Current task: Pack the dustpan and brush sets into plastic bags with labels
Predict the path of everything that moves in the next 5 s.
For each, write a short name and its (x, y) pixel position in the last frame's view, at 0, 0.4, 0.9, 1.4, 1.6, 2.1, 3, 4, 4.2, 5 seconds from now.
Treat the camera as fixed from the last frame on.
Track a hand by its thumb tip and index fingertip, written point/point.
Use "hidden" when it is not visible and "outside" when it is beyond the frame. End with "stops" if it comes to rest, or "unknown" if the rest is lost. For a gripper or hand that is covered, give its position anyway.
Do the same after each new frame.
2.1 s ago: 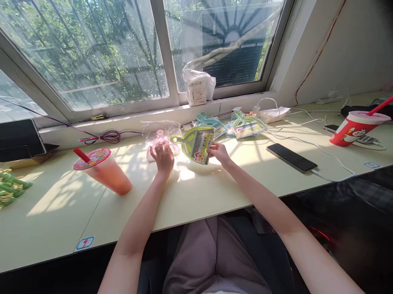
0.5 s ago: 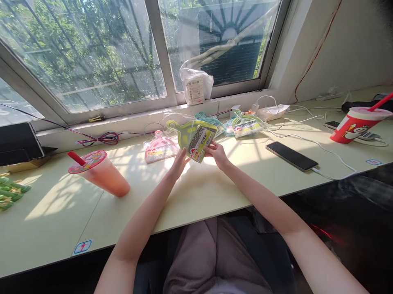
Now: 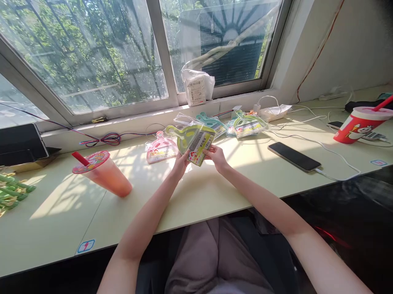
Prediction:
green dustpan and brush set with label: (196, 141) (197, 140) (196, 141) (201, 142) (204, 143) (198, 145) (202, 142) (203, 145) (201, 144) (201, 140)
clear plastic bag: (190, 135) (194, 135) (194, 136) (199, 138) (203, 139) (198, 143) (202, 140) (203, 143) (201, 143) (201, 140)
left hand: (190, 149)/(188, 142) (191, 149)/(194, 144) (194, 151)/(184, 141) (200, 154)/(189, 141) (201, 153)/(198, 149) (195, 151)/(191, 144) (203, 156)/(200, 147) (206, 159)/(200, 147) (202, 157)/(198, 148) (202, 155)/(199, 149)
right hand: (200, 149)/(203, 147) (200, 148)/(204, 148) (199, 150)/(202, 149) (207, 145)/(209, 143) (210, 144)/(213, 142) (205, 147)/(208, 143) (208, 143)/(211, 141) (211, 141)/(213, 144) (209, 139)/(210, 143) (207, 145)/(209, 142)

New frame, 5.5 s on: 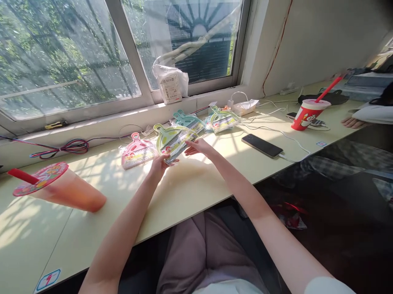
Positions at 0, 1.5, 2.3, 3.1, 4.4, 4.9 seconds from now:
green dustpan and brush set with label: (174, 141) (171, 144) (179, 142) (137, 158) (141, 146) (143, 146)
clear plastic bag: (174, 140) (171, 143) (179, 141) (137, 157) (141, 145) (144, 145)
right hand: (181, 142)/(186, 148) (185, 146)/(189, 145) (189, 144)/(190, 139) (156, 159)/(156, 152) (201, 126)/(203, 126) (201, 122)/(199, 121)

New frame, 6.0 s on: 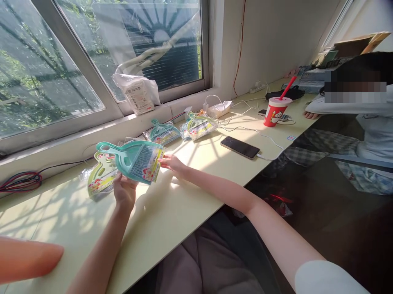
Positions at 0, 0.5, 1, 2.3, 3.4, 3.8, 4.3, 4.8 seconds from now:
teal dustpan: (136, 160) (142, 167) (154, 157) (154, 176) (143, 172) (160, 180) (161, 181) (157, 183)
teal hand brush: (135, 158) (141, 165) (153, 157) (153, 177) (164, 160) (197, 166) (197, 166) (173, 177)
colorful paper label: (153, 164) (158, 168) (167, 157) (187, 161) stops
clear plastic bag: (130, 161) (123, 163) hidden (96, 179) stops
left hand: (123, 170)/(132, 165) (122, 171)/(124, 167) unknown
right hand: (157, 160)/(159, 158) (154, 164)/(159, 157) (166, 152)/(169, 149) (151, 173)/(152, 166) (163, 145)/(165, 147) (191, 158)/(192, 153) (191, 159)/(191, 154) (167, 171)/(171, 168)

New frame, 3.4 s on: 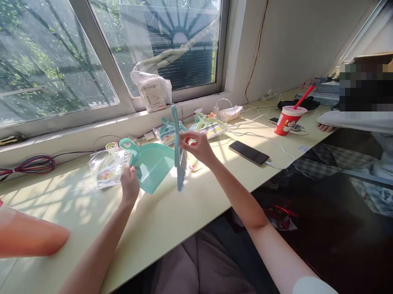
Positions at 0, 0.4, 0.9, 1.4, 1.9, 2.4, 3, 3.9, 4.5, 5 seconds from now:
teal dustpan: (152, 164) (164, 175) (166, 176) (162, 179) (169, 185) (172, 186) (172, 187) (155, 169) (154, 169) (158, 169)
teal hand brush: (179, 153) (203, 165) (203, 165) (180, 174) (167, 182) (170, 182) (170, 184) (153, 168) (153, 167) (157, 167)
colorful paper label: (193, 164) (193, 164) (193, 164) (193, 164) (193, 164) (193, 164) (193, 164) (195, 158) (198, 162) (190, 172)
left hand: (134, 167)/(139, 168) (148, 173)/(150, 175) (151, 173)/(152, 174) (150, 175)/(153, 171) (162, 171)/(160, 168) (164, 171)/(165, 171) (165, 170)/(165, 170) (149, 168)/(146, 166) (151, 169)/(144, 162) (150, 169)/(148, 163)
right hand: (175, 140)/(176, 143) (198, 157)/(199, 153) (197, 159)/(198, 154) (173, 167)/(178, 165) (163, 165)/(166, 163) (164, 167)/(171, 169) (165, 168)/(170, 170) (186, 157)/(187, 154) (187, 156)/(189, 156) (188, 158)/(190, 159)

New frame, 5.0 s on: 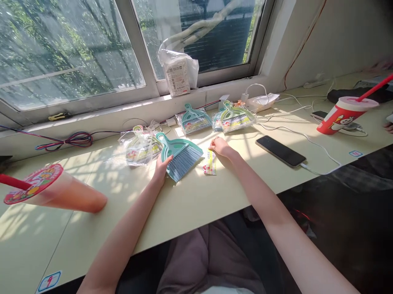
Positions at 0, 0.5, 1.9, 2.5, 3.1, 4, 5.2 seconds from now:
teal dustpan: (181, 156) (176, 156) (176, 142) (176, 148) (173, 152) (175, 146) (175, 143)
teal hand brush: (179, 154) (175, 154) (174, 140) (174, 147) (172, 151) (174, 144) (174, 142)
colorful paper label: (211, 163) (193, 160) (187, 147) (186, 151) (183, 155) (183, 151) (188, 147)
clear plastic bag: (136, 149) (136, 149) (134, 147) (139, 143) (145, 142) (165, 134) (169, 137)
left hand: (174, 155)/(171, 150) (171, 153)/(170, 150) (145, 150)/(133, 142) (140, 154)/(138, 150) (146, 152)/(145, 148) (165, 150)/(168, 143) (175, 154)/(174, 145)
right hand: (208, 148)/(211, 149) (193, 148)/(198, 148) (187, 147)/(189, 145) (185, 150)/(187, 148) (183, 154)/(184, 152) (184, 151)/(186, 149) (185, 148)/(188, 146)

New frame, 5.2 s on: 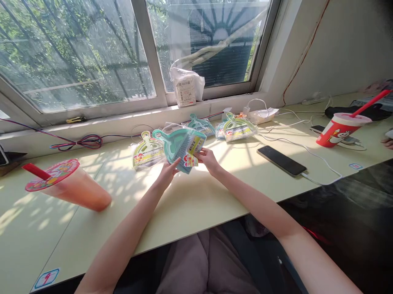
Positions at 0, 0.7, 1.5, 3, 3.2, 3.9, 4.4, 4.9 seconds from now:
teal dustpan: (181, 147) (185, 148) (190, 145) (179, 147) (180, 151) (178, 155) stops
teal hand brush: (180, 145) (184, 146) (189, 143) (178, 145) (179, 149) (178, 154) stops
colorful paper label: (193, 150) (194, 154) (196, 153) (184, 153) (184, 154) (176, 161) stops
clear plastic bag: (176, 141) (182, 143) (188, 142) (178, 148) (180, 151) (178, 155) stops
left hand: (180, 157)/(179, 150) (189, 162)/(169, 146) (184, 155)/(185, 152) (179, 159)/(175, 150) (175, 159)/(175, 154) (169, 160)/(169, 155) (168, 161)/(167, 157) (172, 162)/(169, 156)
right hand: (190, 152)/(193, 151) (196, 149)/(197, 149) (199, 147)/(205, 145) (197, 149)/(197, 145) (199, 148)/(199, 148) (196, 156)/(190, 161) (190, 163)/(190, 165) (192, 162)/(195, 163)

